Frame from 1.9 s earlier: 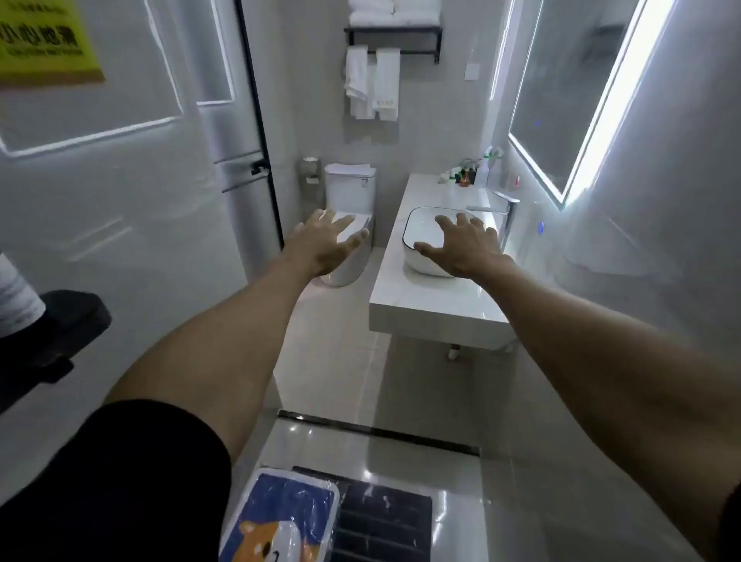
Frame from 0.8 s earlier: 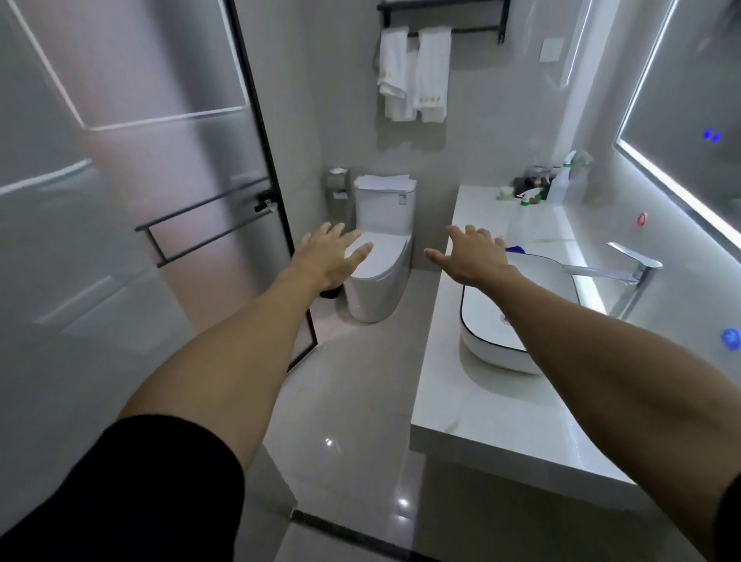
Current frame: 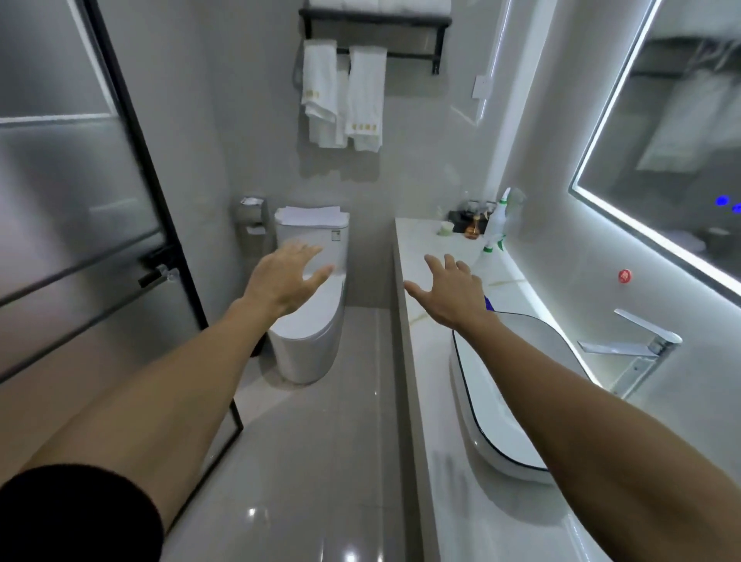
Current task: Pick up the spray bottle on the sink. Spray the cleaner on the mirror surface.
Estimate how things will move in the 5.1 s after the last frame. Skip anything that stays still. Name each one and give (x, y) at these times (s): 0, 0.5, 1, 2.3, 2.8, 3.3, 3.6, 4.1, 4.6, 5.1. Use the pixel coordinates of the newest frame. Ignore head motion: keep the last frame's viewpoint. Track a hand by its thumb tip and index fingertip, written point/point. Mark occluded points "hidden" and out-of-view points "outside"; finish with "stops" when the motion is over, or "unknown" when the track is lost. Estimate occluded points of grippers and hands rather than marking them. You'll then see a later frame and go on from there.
white spray bottle with green nozzle: (484, 262) (484, 262) (484, 262) (484, 262) (484, 262) (484, 262) (485, 265) (497, 240) (536, 177) (556, 146)
left hand: (327, 265)/(316, 244) (380, 232)/(379, 214) (417, 187)/(418, 176) (516, 198)/(529, 196) (494, 220)/(502, 219) (470, 274)/(484, 266) (478, 281)/(488, 274) (490, 258)/(504, 251) (529, 199)/(548, 184) (550, 169)/(570, 150)
right hand: (407, 281)/(429, 257) (427, 250)/(450, 235) (448, 216)/(471, 209) (533, 232)/(564, 234) (500, 243)/(525, 247) (474, 247)/(506, 257) (477, 245)/(509, 254) (491, 218)/(526, 224) (536, 142)/(570, 141) (576, 94)/(578, 97)

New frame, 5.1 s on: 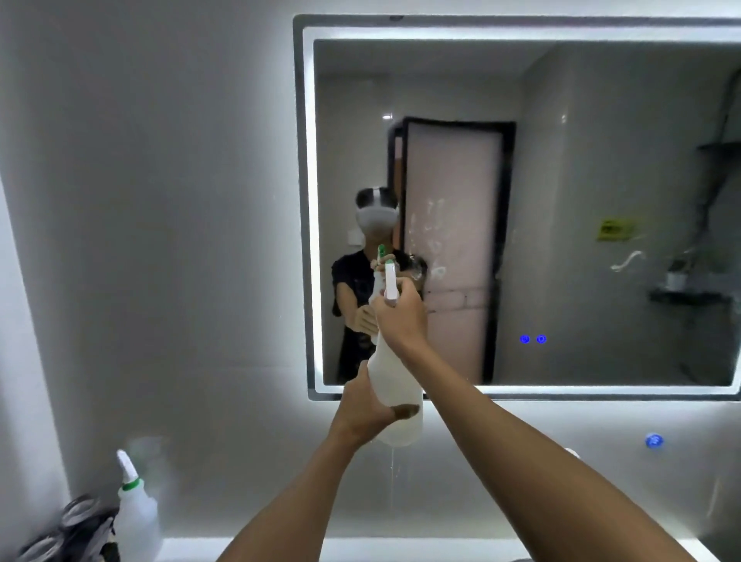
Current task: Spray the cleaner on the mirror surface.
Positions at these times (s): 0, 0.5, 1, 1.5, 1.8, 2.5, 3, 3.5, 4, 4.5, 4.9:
white spray bottle with green nozzle: (395, 373) (391, 383) (430, 382) (444, 393) (441, 394) (480, 393) (510, 407) (585, 411) (634, 398) (659, 399) (678, 413)
left hand: (419, 410)/(385, 364) (414, 420)/(377, 378) (451, 419)/(415, 373) (466, 431)/(429, 379) (464, 433)/(427, 384) (503, 440)/(463, 385) (527, 460)/(491, 397) (601, 463)/(555, 407) (647, 445)/(592, 398) (675, 447)/(615, 398) (694, 462)/(636, 408)
right hand: (376, 293)/(380, 296) (368, 287)/(376, 309) (423, 290)/(424, 302) (441, 301)/(440, 316) (438, 296)/(434, 313) (477, 302)/(485, 317) (514, 315)/(520, 335) (583, 320)/(595, 341) (610, 314)/(621, 331) (634, 313)/(645, 326) (657, 310)/(676, 335)

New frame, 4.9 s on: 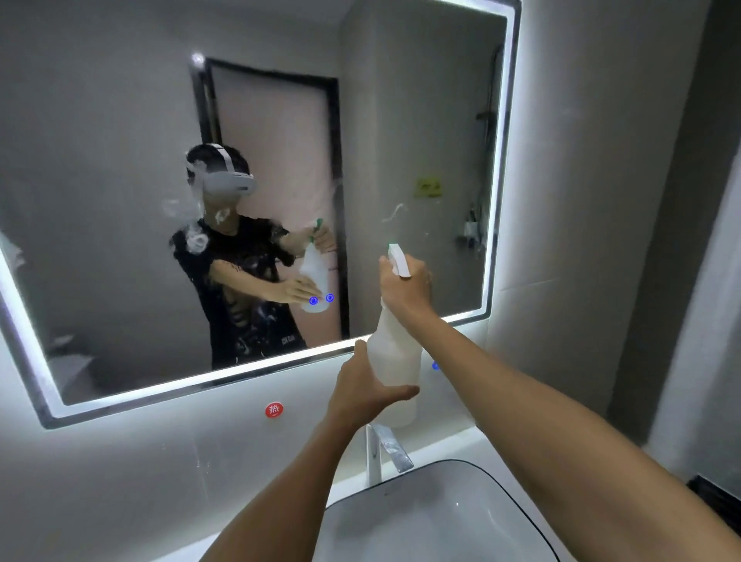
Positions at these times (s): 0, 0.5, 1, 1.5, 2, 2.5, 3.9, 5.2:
white spray bottle with green nozzle: (394, 351) (408, 355) (429, 332) (458, 323) (491, 330) (488, 374) (435, 414) (374, 426)
left hand: (416, 388)/(381, 351) (427, 393)/(394, 354) (453, 365)/(416, 328) (481, 353)/(444, 320) (512, 358)/(480, 321) (510, 405)/(471, 369) (459, 449)/(426, 408) (403, 454)/(359, 418)
right hand: (387, 258)/(396, 280) (403, 271)/(413, 286) (420, 250)/(425, 268) (459, 249)/(461, 264) (490, 255)/(492, 270) (482, 303)/(486, 318) (420, 325)/(426, 349) (354, 339)/(357, 358)

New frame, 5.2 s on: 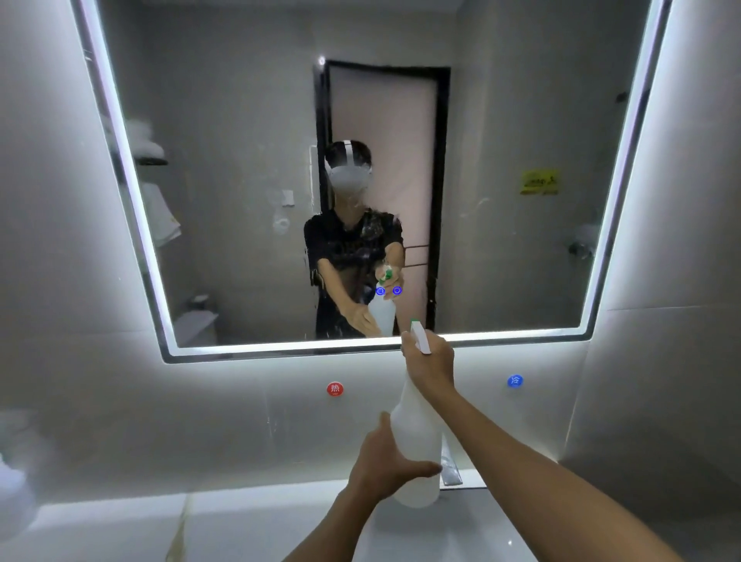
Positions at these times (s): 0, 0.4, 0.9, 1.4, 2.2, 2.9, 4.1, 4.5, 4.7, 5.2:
white spray bottle with green nozzle: (416, 428) (393, 430) (361, 438) (325, 450) (281, 461) (249, 463) (162, 513) (184, 522) (197, 533) (161, 557)
left hand: (442, 466)/(404, 416) (419, 469)/(383, 421) (389, 478)/(352, 428) (358, 488)/(320, 437) (317, 499)/(280, 447) (287, 493)/(246, 445) (222, 533)/(174, 495) (229, 547)/(185, 515) (235, 559)/(192, 530) outside/(173, 561)
right hand: (409, 335)/(409, 354) (385, 338)/(384, 356) (351, 341)/(351, 357) (318, 352)/(320, 376) (278, 363)/(276, 380) (245, 357)/(243, 375) (150, 414)/(155, 432) (175, 431)/(181, 442) (183, 459)/(193, 455) (156, 494)/(172, 487)

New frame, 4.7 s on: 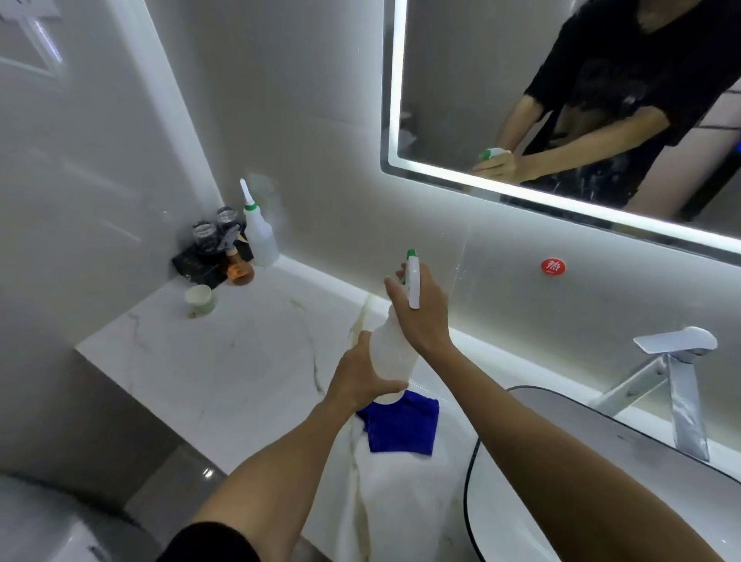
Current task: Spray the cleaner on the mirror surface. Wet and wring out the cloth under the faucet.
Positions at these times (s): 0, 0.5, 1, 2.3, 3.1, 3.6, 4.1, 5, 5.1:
white spray bottle with green nozzle: (393, 346) (357, 344) (346, 352) stops
blue cloth: (402, 424) (402, 424) (402, 424) (402, 421) (409, 401) (456, 372) (601, 455) (694, 510) (694, 510)
left hand: (412, 377)/(381, 334) (377, 377)/(359, 343) (367, 376)/(358, 349) (396, 406)/(405, 380) (400, 402)/(398, 397) (456, 387)/(481, 358) (581, 430)/(599, 442) (648, 494)/(671, 500) (643, 486)/(669, 497)
right hand: (391, 277)/(398, 276) (359, 292)/(370, 291) (341, 305)/(362, 303) (420, 412)/(425, 388) (422, 403)/(424, 389) (490, 364)/(490, 347) (634, 465)/(630, 451) (696, 536)/(704, 529) (699, 535)/(695, 522)

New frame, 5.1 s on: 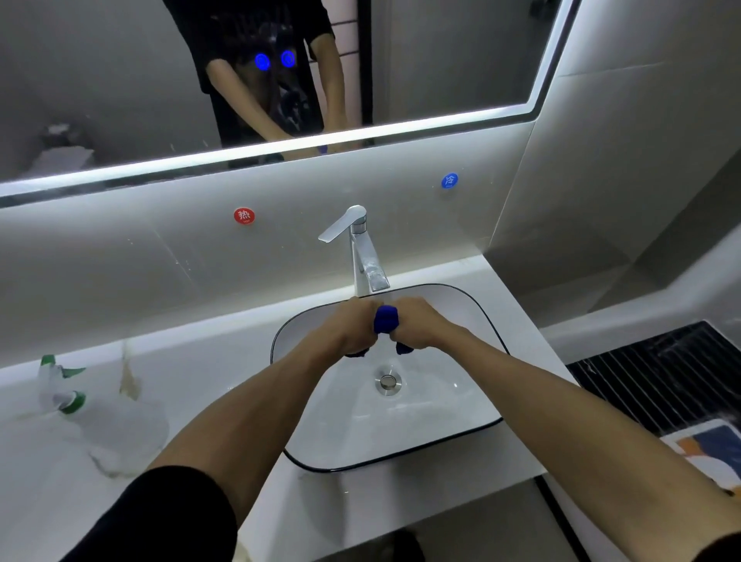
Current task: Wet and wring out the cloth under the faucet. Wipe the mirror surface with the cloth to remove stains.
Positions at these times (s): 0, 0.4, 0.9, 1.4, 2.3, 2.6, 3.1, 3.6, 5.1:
blue cloth: (386, 322) (385, 338) (385, 340) (384, 341) (379, 329) (342, 314) (280, 297) (225, 281) outside
left hand: (361, 330)/(377, 325) (371, 346)/(372, 345) (368, 351)/(372, 349) (368, 349)/(374, 351) (374, 350)/(377, 330) (346, 326)/(341, 311) (239, 269)/(257, 291) (190, 258)/(194, 258) outside
right hand: (400, 334)/(391, 328) (403, 346)/(396, 347) (397, 349)/(393, 345) (400, 351)/(396, 347) (383, 345)/(384, 327) (352, 315)/(366, 308) (278, 259)/(289, 262) (222, 232)/(230, 241) outside

